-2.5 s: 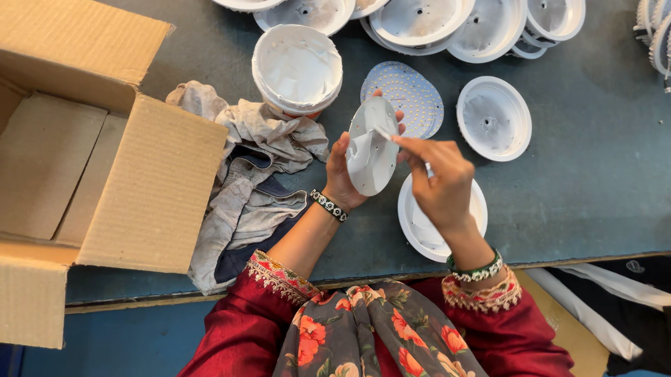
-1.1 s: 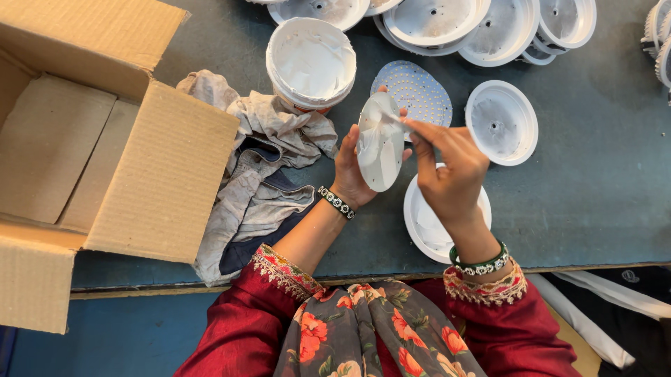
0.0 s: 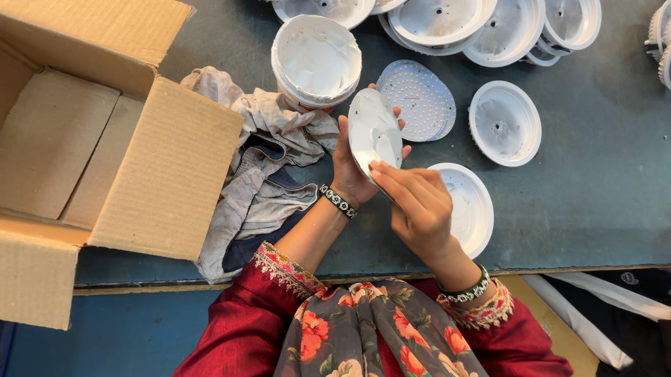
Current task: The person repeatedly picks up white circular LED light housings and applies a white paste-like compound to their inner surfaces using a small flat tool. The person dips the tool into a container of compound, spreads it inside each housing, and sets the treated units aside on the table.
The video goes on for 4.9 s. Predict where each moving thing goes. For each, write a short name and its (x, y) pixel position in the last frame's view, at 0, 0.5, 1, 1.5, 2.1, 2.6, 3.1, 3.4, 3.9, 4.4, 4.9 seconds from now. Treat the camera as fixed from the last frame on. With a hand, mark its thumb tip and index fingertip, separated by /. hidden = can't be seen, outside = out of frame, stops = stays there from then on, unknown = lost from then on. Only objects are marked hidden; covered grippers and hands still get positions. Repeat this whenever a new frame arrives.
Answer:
round LED circuit board: (374, 134) (385, 142) (378, 141) (374, 140) (387, 147) (390, 152) (381, 153) (402, 163) (401, 161) (393, 159) (392, 160)
small flat metal scraper: (376, 170) (390, 124) (391, 152) (380, 168) (424, 175) (427, 158) (408, 191) (440, 156) (436, 149) (429, 176) (411, 184)
left hand: (336, 117)/(371, 88) (349, 118)/(387, 94) (343, 118)/(381, 93) (332, 113)/(377, 93) (351, 130)/(389, 95) (356, 130)/(399, 98) (343, 129)/(388, 101) (369, 145)/(416, 108) (367, 140)/(413, 110) (361, 135)/(404, 109) (365, 134)/(406, 109)
right hand: (389, 187)/(377, 171) (417, 138)/(402, 123) (415, 166)/(406, 153) (404, 178)/(389, 171) (445, 191)/(439, 177) (441, 173)/(442, 160) (434, 205)/(422, 191) (455, 176)/(454, 161) (449, 172)/(446, 156) (442, 194)/(440, 180) (427, 204)/(420, 193)

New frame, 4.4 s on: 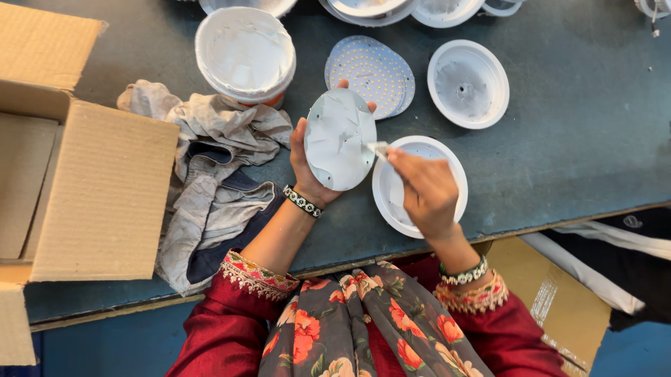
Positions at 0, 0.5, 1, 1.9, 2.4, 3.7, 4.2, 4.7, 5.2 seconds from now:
round LED circuit board: (341, 139) (342, 140) (336, 138) (336, 137) (334, 136) (338, 136) (341, 141) (426, 178) (418, 183)
small flat metal scraper: (381, 151) (363, 163) (373, 154) (380, 151) (326, 144) (367, 163) (407, 212) (516, 227) (524, 240)
left hand: (298, 120)/(346, 85) (303, 118)/(349, 84) (292, 112)/(342, 82) (294, 115)/(337, 81) (294, 117)/(332, 78) (296, 116)/(339, 77) (312, 124)/(339, 85) (444, 215)/(469, 171) (288, 184)/(267, 130)
right hand: (399, 167)/(390, 153) (384, 180)/(372, 170) (394, 169)/(382, 158) (403, 164)/(392, 152) (351, 168)/(335, 151) (388, 178)/(378, 168) (428, 225)/(419, 213) (526, 241)/(528, 230) (532, 249)/(535, 239)

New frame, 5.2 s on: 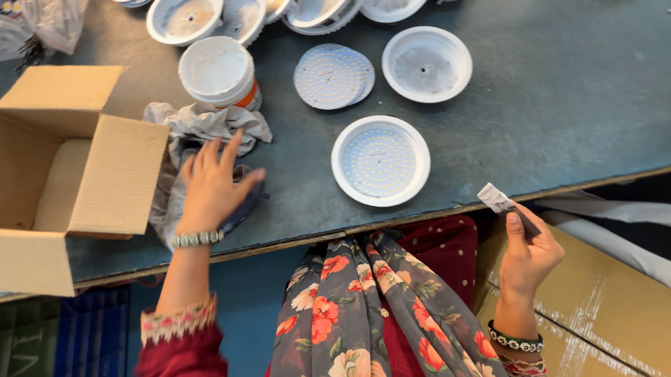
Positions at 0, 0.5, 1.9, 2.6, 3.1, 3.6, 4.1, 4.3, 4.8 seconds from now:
round LED circuit board: (380, 161) (380, 161) (380, 161) (380, 161) (473, 153) (570, 32) stops
small flat metal scraper: (502, 204) (446, 177) (463, 153) (513, 208) (535, 226) (538, 234) (456, 181) (445, 175) (416, 156)
white round light housing: (381, 160) (381, 160) (381, 160) (381, 160) (476, 152) (574, 29) stops
white round light housing: (427, 65) (427, 65) (427, 65) (427, 65) (427, 65) (434, 63) (380, 151) (382, 153) (376, 157)
grey rag with navy trim: (201, 162) (225, 165) (228, 162) (218, 155) stops
left hand: (261, 175)/(237, 133) (285, 170)/(279, 163) (221, 188)/(219, 180) (336, 171)/(322, 153) (438, 147)/(433, 141) (431, 106)/(440, 92) (400, 200)/(403, 177) (364, 142)/(357, 118) (363, 124)/(369, 115)
right hand: (511, 212)/(516, 202) (457, 181)/(454, 168) (476, 160)/(474, 155) (526, 215)/(523, 206) (550, 234)/(548, 228) (553, 240)/(550, 232) (473, 187)/(472, 181) (461, 180)/(462, 173) (432, 160)/(431, 154)

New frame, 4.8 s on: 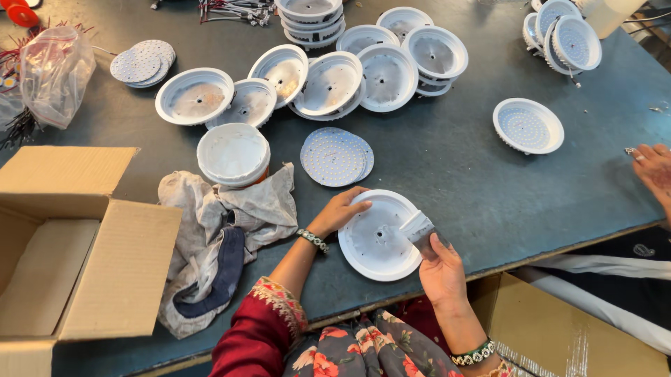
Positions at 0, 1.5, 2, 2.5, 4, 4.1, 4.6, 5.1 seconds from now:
small flat metal scraper: (421, 234) hidden hidden (259, 119) (363, 217) (362, 217) (377, 216) (388, 214)
left hand: (371, 205)/(373, 195) (373, 207)/(377, 198) (374, 206)/(379, 199) (375, 202)/(381, 196) (362, 191)/(373, 191) stops
right hand: (437, 238)/(435, 232) (249, 156)/(256, 155) (239, 150)/(240, 154) (274, 121)/(267, 112) (371, 235)/(360, 223) (376, 228)/(361, 219) (388, 227)/(375, 219) (398, 226)/(388, 218)

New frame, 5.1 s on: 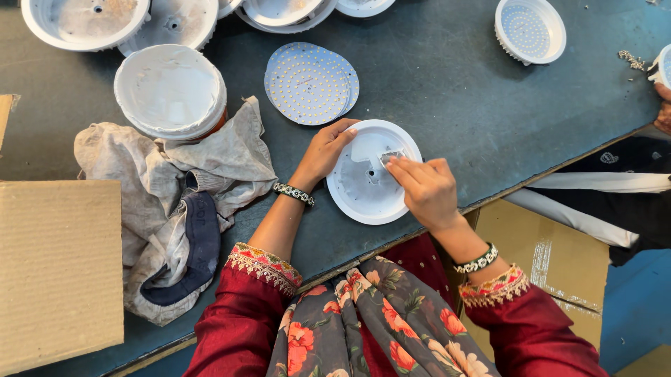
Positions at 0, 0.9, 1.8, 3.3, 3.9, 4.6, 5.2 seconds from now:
small flat metal scraper: (390, 160) (390, 186) (383, 170) (351, 181) (349, 170) (393, 175) (402, 173)
white round light housing: (374, 172) (374, 172) (373, 154) stops
left hand: (354, 130)/(364, 127) (353, 130)/(361, 127) (340, 121)/(346, 118) (331, 121)/(341, 114) (330, 121)/(339, 116) stops
right hand: (402, 173)/(390, 164) (406, 198)/(389, 189) (398, 175)/(390, 169) (367, 195)/(347, 189) (369, 174)/(351, 170) (410, 177)/(402, 185) (434, 178)/(408, 178)

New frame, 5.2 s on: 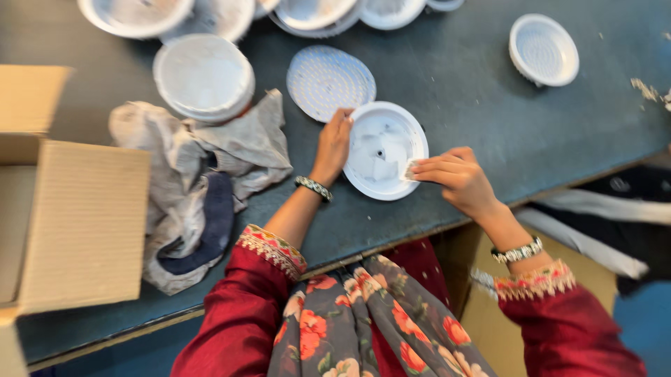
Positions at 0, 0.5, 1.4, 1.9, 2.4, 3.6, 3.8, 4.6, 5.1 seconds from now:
small flat metal scraper: (412, 171) (435, 155) (395, 188) (407, 143) (405, 150) (445, 171) (435, 174) (437, 168) (433, 164)
white round light housing: (384, 151) (375, 170) (378, 170) (378, 170) (377, 169) (384, 174) stops
grey rag with navy trim: (199, 180) (199, 180) (199, 180) (199, 180) (199, 180) (199, 180) (199, 180) (274, 182) (280, 164)
left hand: (348, 120)/(355, 116) (354, 125)/(344, 119) (354, 140)/(359, 124) (353, 141)/(358, 124) (352, 140)/(356, 123) (330, 167)/(322, 144) (240, 228)/(191, 196) (400, 163)/(397, 155) (419, 159)/(418, 152)
right hand: (443, 178)/(418, 175) (443, 159)/(439, 150) (414, 199)/(397, 188) (418, 144)/(412, 135) (420, 151)/(413, 141) (456, 177)/(453, 164) (445, 182)/(441, 169) (447, 176)/(443, 163) (442, 172)/(434, 162)

